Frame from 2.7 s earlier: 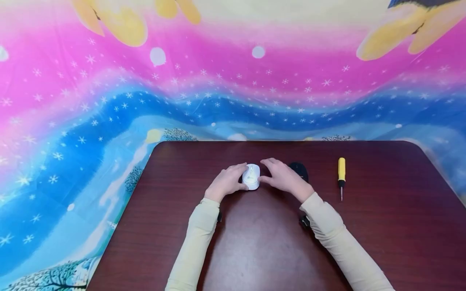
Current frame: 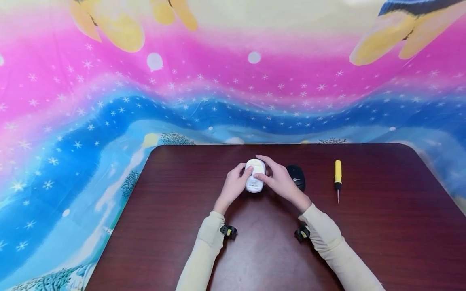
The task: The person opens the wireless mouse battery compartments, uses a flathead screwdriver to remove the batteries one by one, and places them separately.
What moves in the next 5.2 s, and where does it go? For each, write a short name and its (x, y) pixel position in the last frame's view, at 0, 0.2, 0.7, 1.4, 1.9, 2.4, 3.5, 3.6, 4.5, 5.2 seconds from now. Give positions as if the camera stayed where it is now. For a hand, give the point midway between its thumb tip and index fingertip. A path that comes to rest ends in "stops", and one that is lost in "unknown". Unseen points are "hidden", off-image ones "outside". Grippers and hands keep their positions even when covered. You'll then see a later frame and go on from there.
white battery cover: (256, 164) (257, 164) (257, 165) (258, 163) (267, 159) (269, 164) (263, 179) (263, 179) (261, 185) (260, 185)
right hand: (258, 166) (258, 166) (259, 167) (261, 166) (270, 160) (271, 164) (263, 178) stops

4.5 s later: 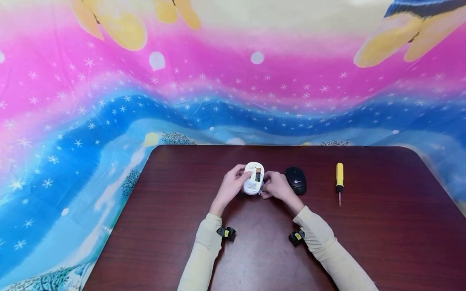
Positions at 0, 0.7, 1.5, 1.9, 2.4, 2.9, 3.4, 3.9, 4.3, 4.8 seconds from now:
right hand: (265, 185) (264, 183) (268, 176) (277, 170) (292, 165) (304, 162) (316, 161) (325, 160) (332, 161) (338, 162)

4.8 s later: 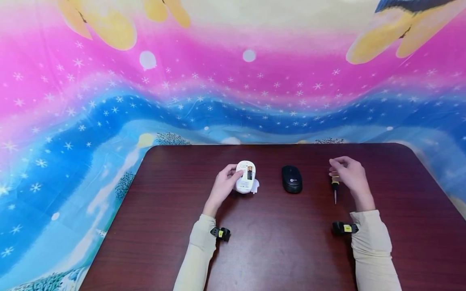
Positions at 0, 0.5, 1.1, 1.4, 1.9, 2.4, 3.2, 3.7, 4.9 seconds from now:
white wireless mouse: (245, 177) (245, 177) (245, 177) (245, 177) (245, 177) (246, 178) (244, 177) (247, 178) (259, 178)
yellow-handled screwdriver: (335, 180) (334, 180) (335, 180) (337, 180) (337, 180) (338, 176) (338, 160) (341, 147) (293, 147)
black and copper battery: (250, 173) (249, 173) (249, 173) (249, 173) (249, 173) (251, 174) (248, 173) (251, 174) (264, 173)
left hand: (244, 169) (244, 169) (243, 169) (244, 169) (245, 170) (245, 170) (243, 170) (246, 170) (260, 167)
right hand: (334, 160) (339, 162) (341, 165) (342, 168) (341, 175) (342, 172) (340, 155) (343, 145) (291, 143)

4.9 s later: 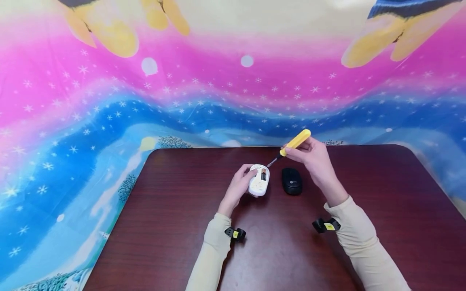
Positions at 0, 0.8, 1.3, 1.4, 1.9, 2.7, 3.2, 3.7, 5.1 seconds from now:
white wireless mouse: (258, 180) (258, 182) (258, 182) (259, 182) (259, 181) (256, 178) (256, 178) (250, 175) (249, 175)
yellow-handled screwdriver: (288, 149) (271, 157) (269, 157) (269, 155) (274, 149) (295, 150) (310, 157) (326, 161) (330, 182)
black and copper battery: (264, 175) (263, 176) (262, 178) (263, 177) (263, 176) (261, 173) (261, 174) (255, 171) (254, 172)
left hand: (260, 169) (259, 171) (258, 172) (259, 172) (259, 171) (256, 167) (255, 167) (249, 165) (249, 164)
right hand: (289, 145) (272, 156) (268, 155) (268, 155) (274, 147) (295, 145) (310, 152) (327, 156) (334, 177)

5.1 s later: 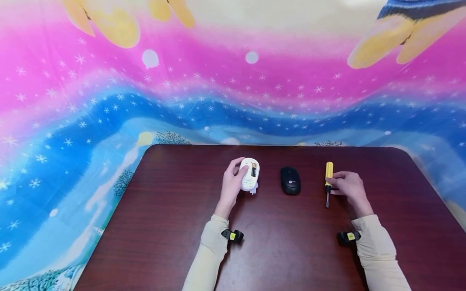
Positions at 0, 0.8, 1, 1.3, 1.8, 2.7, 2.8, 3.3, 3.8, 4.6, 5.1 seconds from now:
left hand: (249, 163) (246, 164) (246, 165) (250, 166) (253, 168) stops
right hand: (333, 177) (329, 179) (330, 173) (305, 162) (268, 163) (261, 168) stops

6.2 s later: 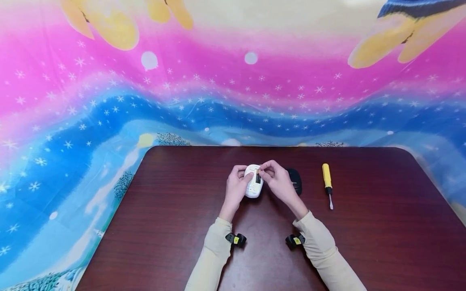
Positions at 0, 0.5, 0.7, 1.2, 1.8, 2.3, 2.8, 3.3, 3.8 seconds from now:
white wireless mouse: (253, 181) (253, 180) (253, 179) (252, 179) (246, 179) (241, 179) (236, 173) stops
left hand: (253, 171) (253, 170) (253, 170) (250, 171) (247, 169) (241, 169) (238, 167) (239, 167) (236, 171)
right hand: (263, 171) (260, 170) (260, 170) (260, 169) (264, 166) (263, 170) (261, 173) (259, 177) (258, 179)

